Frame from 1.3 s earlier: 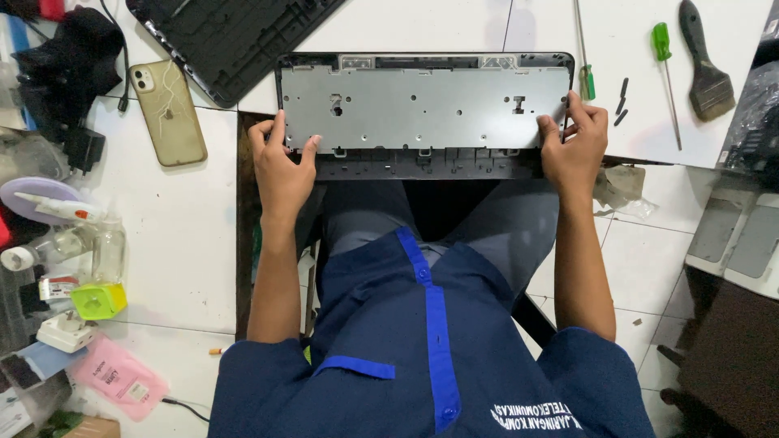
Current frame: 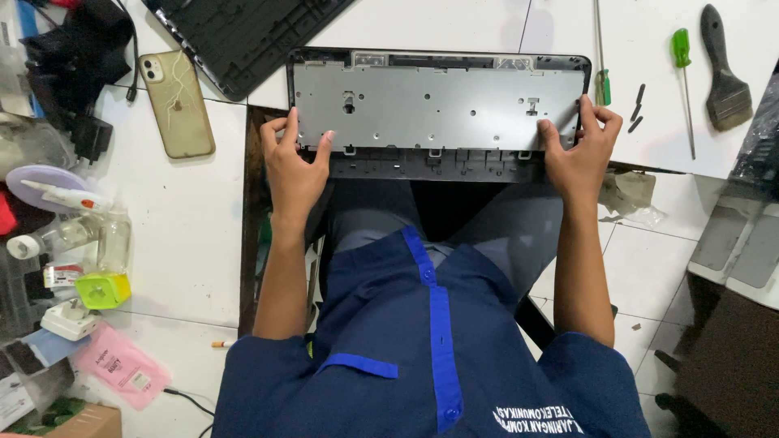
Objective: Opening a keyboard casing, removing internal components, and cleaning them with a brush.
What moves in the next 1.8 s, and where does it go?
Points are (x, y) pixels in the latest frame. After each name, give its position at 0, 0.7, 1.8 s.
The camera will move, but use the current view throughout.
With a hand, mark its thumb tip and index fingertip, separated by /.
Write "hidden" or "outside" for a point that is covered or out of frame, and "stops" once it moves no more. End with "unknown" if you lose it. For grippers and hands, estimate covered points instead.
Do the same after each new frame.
left hand: (330, 136)/(292, 110) (327, 136)/(293, 110) (329, 141)/(300, 126)
right hand: (543, 121)/(587, 95) (551, 120)/(594, 92) (566, 132)/(603, 102)

